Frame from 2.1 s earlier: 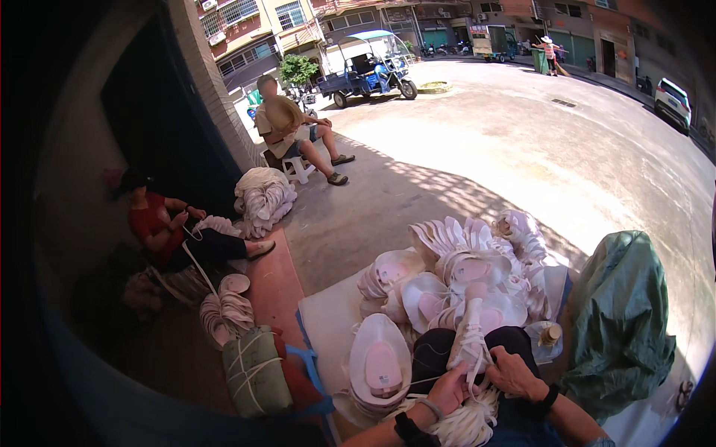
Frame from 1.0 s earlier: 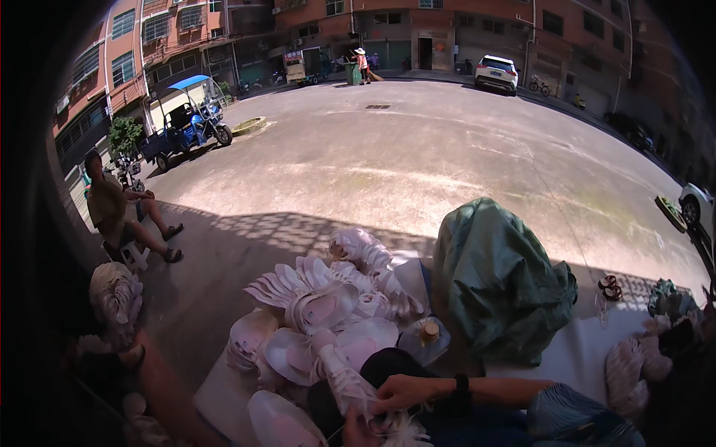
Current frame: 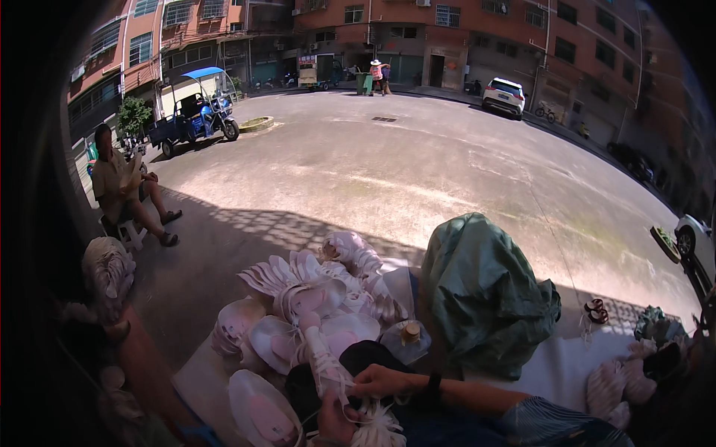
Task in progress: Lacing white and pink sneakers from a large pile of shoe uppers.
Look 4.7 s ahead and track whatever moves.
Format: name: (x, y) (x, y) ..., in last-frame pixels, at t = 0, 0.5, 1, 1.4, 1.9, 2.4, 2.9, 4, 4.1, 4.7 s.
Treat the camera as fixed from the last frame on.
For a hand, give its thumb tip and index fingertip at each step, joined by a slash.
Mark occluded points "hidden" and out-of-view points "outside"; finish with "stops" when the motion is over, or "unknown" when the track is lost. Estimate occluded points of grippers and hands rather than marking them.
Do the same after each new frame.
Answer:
white and pink sneaker upper: (329, 370) (327, 372) (329, 369) (329, 369) (329, 369) (329, 368) (330, 368) (340, 371) (345, 374) (321, 370)
flat white shoelace: (338, 383) (337, 383) (337, 382) (336, 380) (337, 380) (337, 381) (341, 384) (357, 382) (361, 389) (310, 376)
left hand: (326, 393)/(346, 389) (328, 391)/(345, 386) (327, 390)/(344, 384) (330, 391)/(345, 387) (331, 390)/(345, 390) (330, 391)/(345, 391) (340, 400)/(356, 406) (273, 377)/(284, 376) (272, 375)/(285, 383) (244, 352)/(253, 347)
right hand: (350, 390)/(361, 399) (350, 391)/(363, 400) (352, 391)/(361, 399) (352, 391)/(359, 399) (353, 390)/(360, 397) (354, 391)/(355, 398) (355, 417)/(360, 416) (424, 312)/(413, 318) (433, 330)/(418, 333) (380, 329)/(367, 346)

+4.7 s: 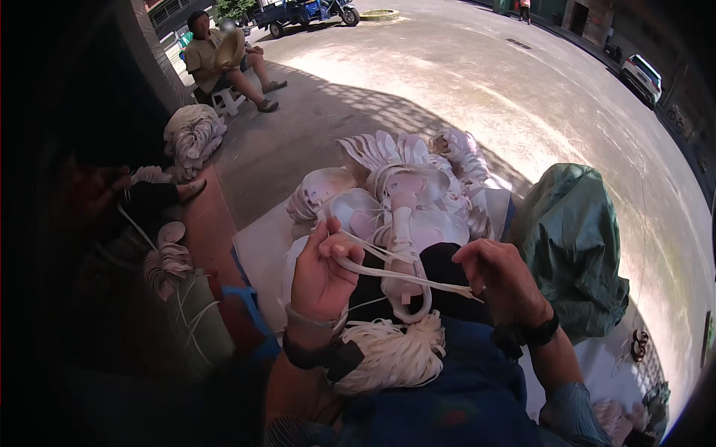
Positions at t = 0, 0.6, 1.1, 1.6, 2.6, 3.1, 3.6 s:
white and pink sneaker upper: (403, 268) (401, 283) stops
flat white shoelace: (386, 272) (364, 258) (375, 269) stops
left hand: (321, 226)/(334, 222) (334, 253)/(349, 263) (368, 287)/(372, 302) (365, 290)/(367, 306) (359, 288)/(362, 307) stops
right hand: (481, 246)/(458, 259) (384, 201)/(348, 118) (443, 268)/(446, 253) (429, 288)/(429, 264) stops

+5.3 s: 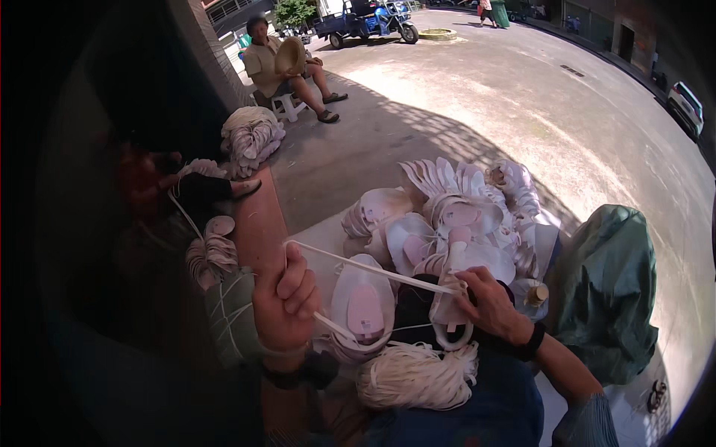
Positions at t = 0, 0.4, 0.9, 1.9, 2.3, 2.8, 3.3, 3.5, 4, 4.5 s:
flat white shoelace: (380, 272) (373, 261) (376, 307) (454, 322) (448, 298) (439, 299) stops
left hand: (278, 253)/(296, 261) (277, 233)/(292, 233) (261, 308)/(307, 348) (438, 306)/(449, 316) (437, 310)/(438, 304) (430, 308)/(422, 320) stops
right hand: (459, 301)/(458, 276) (467, 292)/(465, 271) (439, 309)/(438, 280) (400, 402)/(400, 391) (412, 415)/(417, 399) (637, 442)/outside (663, 392)/outside (667, 380)/outside unknown

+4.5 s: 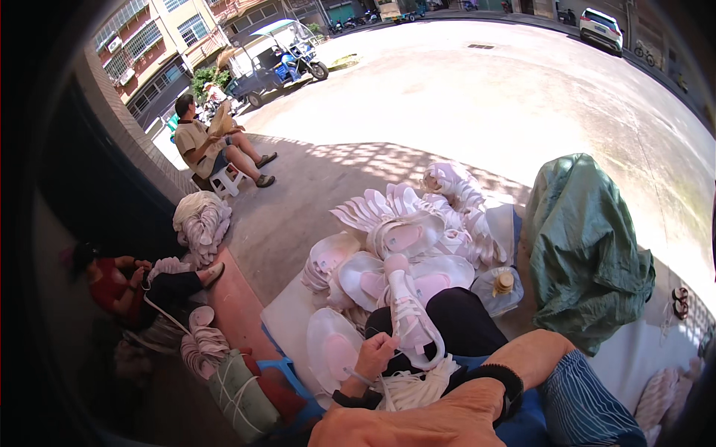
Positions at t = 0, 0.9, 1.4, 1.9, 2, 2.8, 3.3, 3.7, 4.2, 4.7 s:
flat white shoelace: (407, 327) (407, 326) (407, 326) (407, 325) (408, 326) (403, 306) (407, 326) (407, 327) (405, 329) (423, 347)

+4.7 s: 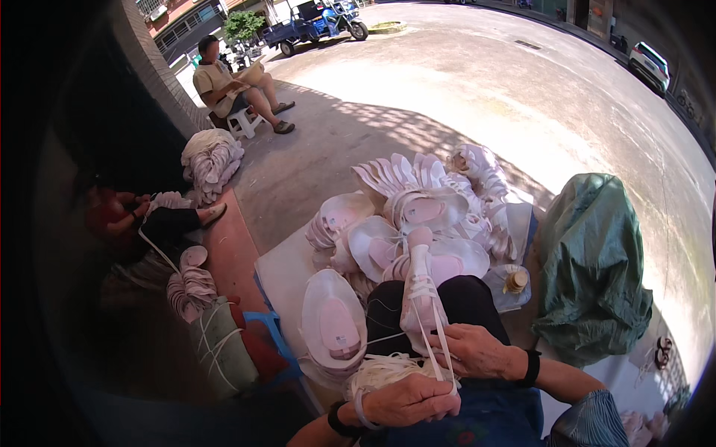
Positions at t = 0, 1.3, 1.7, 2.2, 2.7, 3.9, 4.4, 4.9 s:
white and pink sneaker upper: (422, 304) (421, 298) (400, 300) (383, 296) (401, 293) (427, 300) (433, 299) (411, 303)
flat white shoelace: (436, 335) (451, 341) (444, 329) (407, 301) (408, 296) (422, 305) (416, 311) (423, 316)
left hand: (452, 400)/(449, 414) (481, 420)/(473, 427) (465, 428)/(462, 431) (331, 352)/(342, 378) (202, 308)/(210, 313) (391, 307)/(384, 309) (392, 322)/(384, 328) (434, 347)/(425, 353)
right hand: (438, 360)/(428, 343) (428, 366)/(422, 333) (432, 361)/(429, 346) (534, 298)/(500, 315) (630, 255)/(612, 261) (457, 319)/(456, 321) (416, 366)/(425, 363) (444, 322)/(429, 307)

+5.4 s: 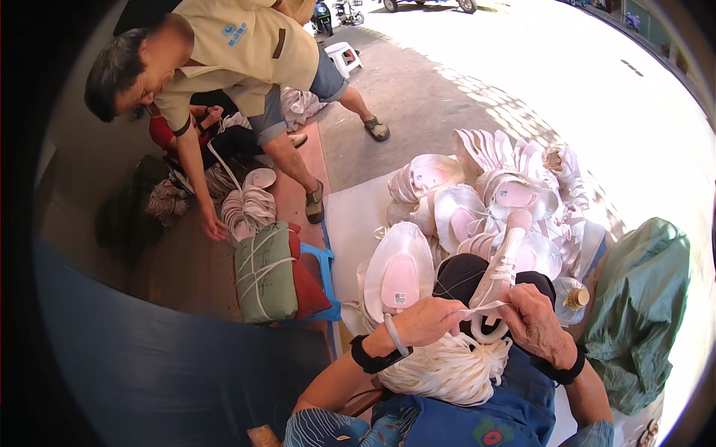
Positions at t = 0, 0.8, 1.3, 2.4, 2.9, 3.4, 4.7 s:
white and pink sneaker upper: (496, 282) (523, 284) (530, 288) (497, 286) (493, 286) (504, 282) (500, 291)
flat white shoelace: (490, 305) (515, 281) (526, 287) (510, 295) (511, 302) (519, 298) (517, 307)
left hand: (462, 314)/(464, 319) (282, 231)/(293, 249) (224, 242)/(230, 223) (479, 290)/(479, 283) (479, 296)/(478, 292) (488, 290)/(486, 286) (493, 292)/(492, 286)
right hand: (503, 309)/(506, 306) (686, 254)/(679, 253) unknown

